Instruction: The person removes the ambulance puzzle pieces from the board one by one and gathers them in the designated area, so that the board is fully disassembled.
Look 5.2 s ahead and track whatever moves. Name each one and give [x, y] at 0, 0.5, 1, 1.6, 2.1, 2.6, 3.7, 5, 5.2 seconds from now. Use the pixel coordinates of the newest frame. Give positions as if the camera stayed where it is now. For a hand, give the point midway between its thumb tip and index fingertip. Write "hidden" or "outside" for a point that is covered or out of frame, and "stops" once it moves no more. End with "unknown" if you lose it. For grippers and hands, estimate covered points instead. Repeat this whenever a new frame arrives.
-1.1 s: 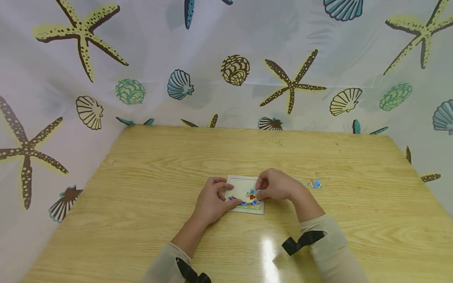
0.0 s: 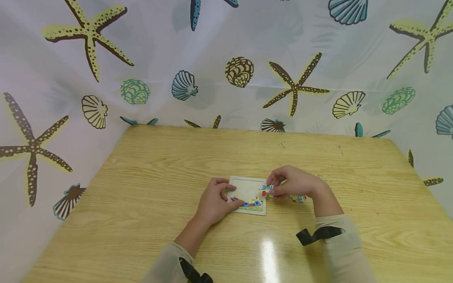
puzzle piece with red cross: [265, 191] [277, 188] [287, 189] [301, 188] [316, 190] [325, 194] [320, 197] stops
right hand: [253, 185] [265, 183] [272, 182] [284, 181] [295, 182] [304, 185] [294, 180] [264, 180] [262, 181]

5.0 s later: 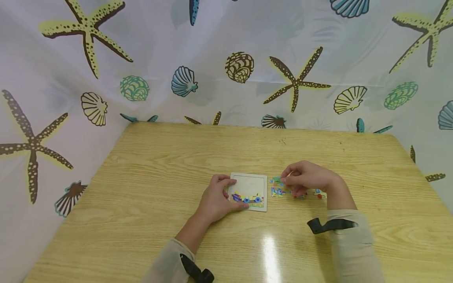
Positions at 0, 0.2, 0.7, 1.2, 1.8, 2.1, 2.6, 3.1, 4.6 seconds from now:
corner puzzle piece with purple bumper: [236, 199] [236, 199] [236, 199] [236, 199] [236, 199] [236, 199] [237, 197] [236, 196] [251, 195]
right hand: [265, 177] [262, 177] [254, 180] [246, 180] [236, 180] [229, 182] [225, 185] [224, 189] [236, 185]

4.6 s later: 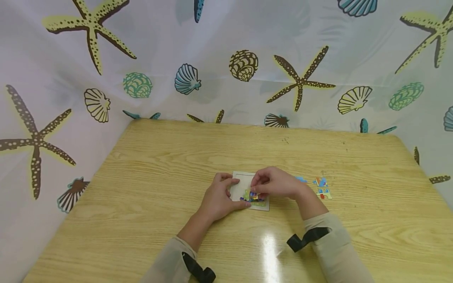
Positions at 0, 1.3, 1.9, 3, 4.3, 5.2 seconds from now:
corner puzzle piece with purple bumper: [253, 196] [281, 204] stops
edge puzzle piece with blue wheel: [246, 200] [246, 200] [246, 200] [248, 200] [251, 198] [275, 207]
right hand: [238, 185] [267, 195] [266, 193] [239, 194] [240, 190] [263, 196]

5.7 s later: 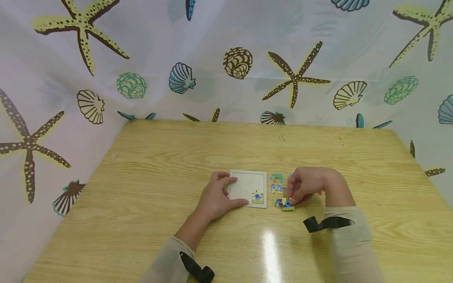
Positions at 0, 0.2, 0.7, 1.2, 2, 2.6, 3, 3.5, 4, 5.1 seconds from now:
edge puzzle piece with blue wheel: [287, 204] [294, 205] [302, 205] stops
corner puzzle piece with blue wheel: [258, 197] [258, 197] [258, 197] [258, 197] [258, 197] [258, 197] [257, 196] [263, 195] [288, 192] hidden
right hand: [273, 195] [278, 195] [285, 195] [280, 192] [246, 188] [244, 190] [243, 190] [248, 185] [269, 183] unknown

